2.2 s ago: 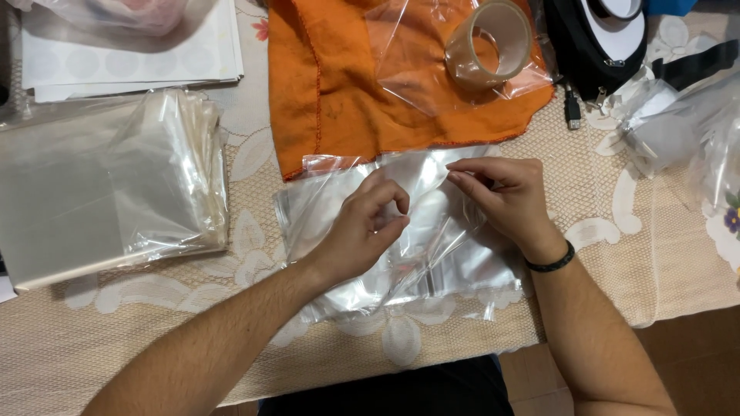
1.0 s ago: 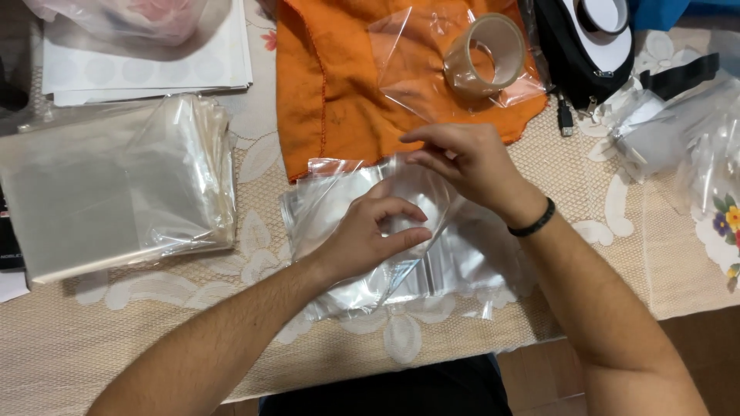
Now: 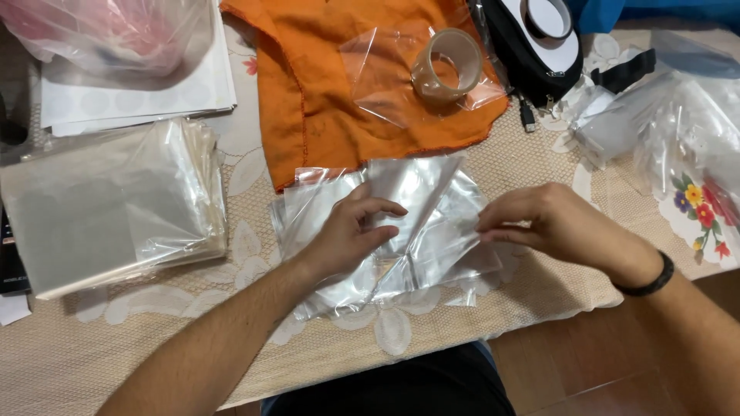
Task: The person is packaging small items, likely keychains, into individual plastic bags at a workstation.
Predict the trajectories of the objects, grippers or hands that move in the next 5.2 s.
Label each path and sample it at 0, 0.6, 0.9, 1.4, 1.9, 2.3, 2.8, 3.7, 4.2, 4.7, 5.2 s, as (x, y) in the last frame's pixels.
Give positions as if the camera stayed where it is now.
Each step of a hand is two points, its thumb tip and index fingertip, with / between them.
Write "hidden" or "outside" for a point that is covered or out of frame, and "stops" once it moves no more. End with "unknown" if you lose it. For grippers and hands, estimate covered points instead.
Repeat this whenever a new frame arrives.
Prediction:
left hand: (396, 234)/(406, 216) (392, 216)/(396, 212) (390, 217)/(388, 206) (402, 222)/(399, 215) (393, 221)/(388, 170) (390, 223)/(404, 201) (390, 225)/(405, 207) (402, 226)/(404, 216) (407, 234)/(406, 220) (402, 232)/(404, 222) (393, 221)/(380, 199)
right hand: (486, 246)/(472, 231) (399, 176)/(387, 169) (428, 182)/(409, 177) (397, 178)/(387, 172) (457, 253)/(445, 217) (495, 265)/(481, 254) (473, 230)/(468, 223) (414, 196)/(402, 193) (423, 184)/(420, 176) (397, 188)/(383, 175) (437, 200)/(434, 182)

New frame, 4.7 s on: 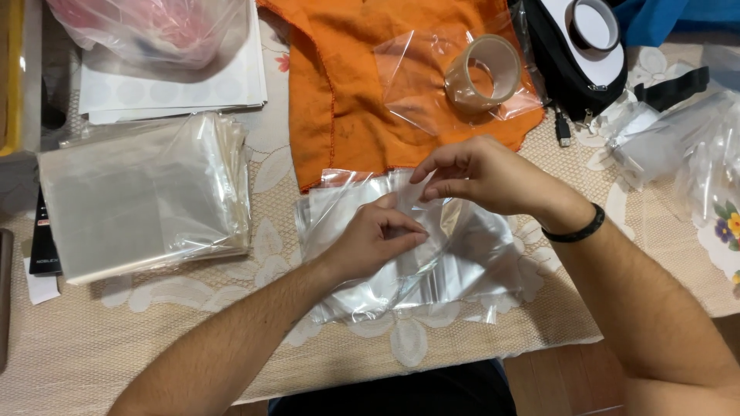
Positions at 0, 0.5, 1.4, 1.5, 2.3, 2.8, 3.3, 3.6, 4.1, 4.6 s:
left hand: (425, 242)/(428, 232) (417, 230)/(405, 207) (417, 234)/(420, 197) (418, 237)/(416, 168) (414, 235)/(431, 223) (429, 241)/(425, 230) (419, 238)/(430, 197) (421, 239)/(436, 216) (421, 241)/(432, 223) (426, 241)/(422, 232)
right hand: (425, 198)/(411, 184) (467, 215)/(465, 196) (488, 295)/(466, 255) (499, 303)/(481, 269) (472, 218)/(463, 213) (424, 198)/(429, 179) (498, 290)/(486, 268) (498, 293)/(490, 280) (500, 237)/(485, 232) (419, 190)/(423, 194)

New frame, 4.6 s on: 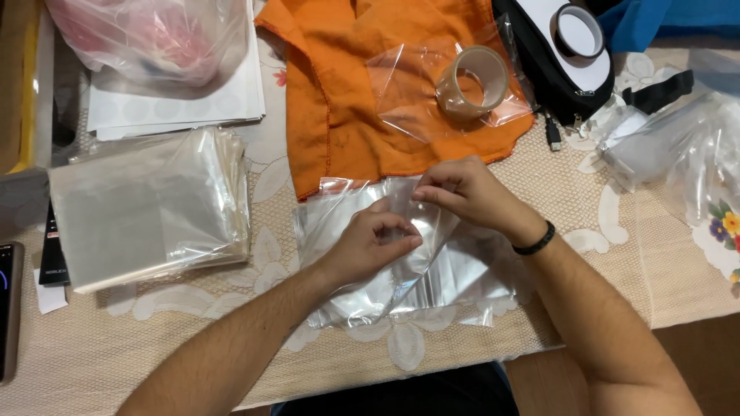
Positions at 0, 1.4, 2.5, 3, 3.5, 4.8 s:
left hand: (421, 245)/(417, 237) (410, 237)/(425, 217) (417, 243)/(423, 232) (413, 241)/(415, 233) (403, 235)/(407, 231) (415, 231)/(418, 231)
right hand: (413, 195)/(417, 200) (458, 225)/(458, 203) (479, 237)/(471, 234) (432, 199)/(418, 194) (448, 202)/(435, 201) (420, 189)/(415, 184)

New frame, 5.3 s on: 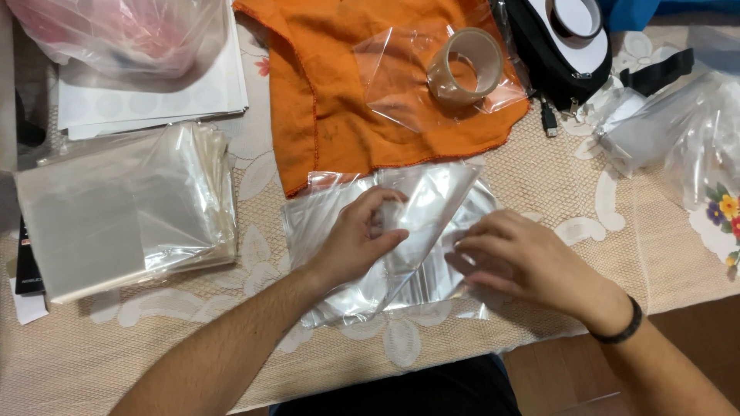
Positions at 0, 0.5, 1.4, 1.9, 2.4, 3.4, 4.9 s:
left hand: (405, 238)/(404, 210) (401, 233)/(390, 161) (413, 232)/(416, 228) (409, 233)/(411, 234) (400, 228)/(385, 213) (400, 231)/(401, 229) (406, 237)/(410, 230)
right hand: (467, 279)/(461, 252) (487, 298)/(479, 271) (414, 207)/(397, 197) (434, 214)/(420, 206) (433, 214)/(433, 214) (472, 305)/(463, 267) (436, 207)/(428, 205)

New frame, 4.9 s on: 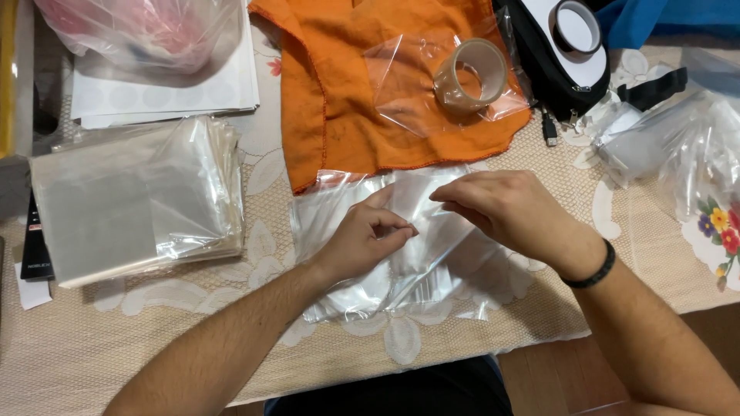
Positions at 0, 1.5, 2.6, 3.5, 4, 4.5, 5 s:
right hand: (444, 205)/(436, 202) (458, 212)/(445, 211) (424, 206)/(427, 193) (439, 208)/(441, 203) (442, 211)/(445, 206) (442, 217)/(437, 187) (451, 211)/(449, 204)

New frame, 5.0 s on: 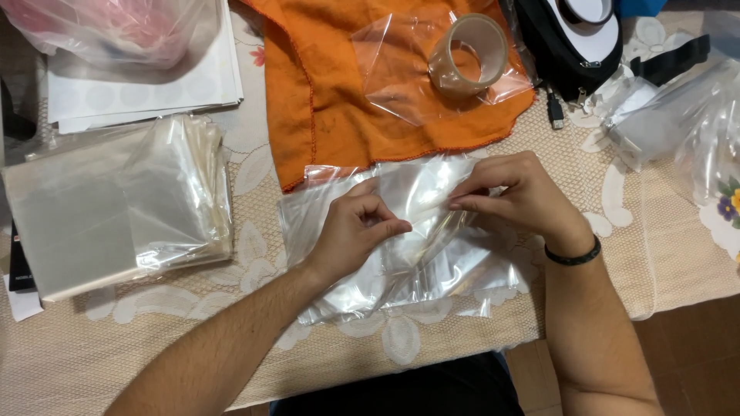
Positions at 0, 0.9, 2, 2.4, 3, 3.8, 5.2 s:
left hand: (409, 225)/(399, 221) (395, 219)/(396, 169) (404, 224)/(407, 216) (405, 227)/(408, 216) (410, 228)/(407, 223) (401, 230)/(410, 179) (403, 226)/(402, 215)
right hand: (447, 206)/(445, 199) (454, 210)/(451, 204) (442, 204)/(438, 196) (439, 207)/(435, 201) (421, 192)/(419, 182) (511, 289)/(491, 273) (434, 207)/(418, 202)

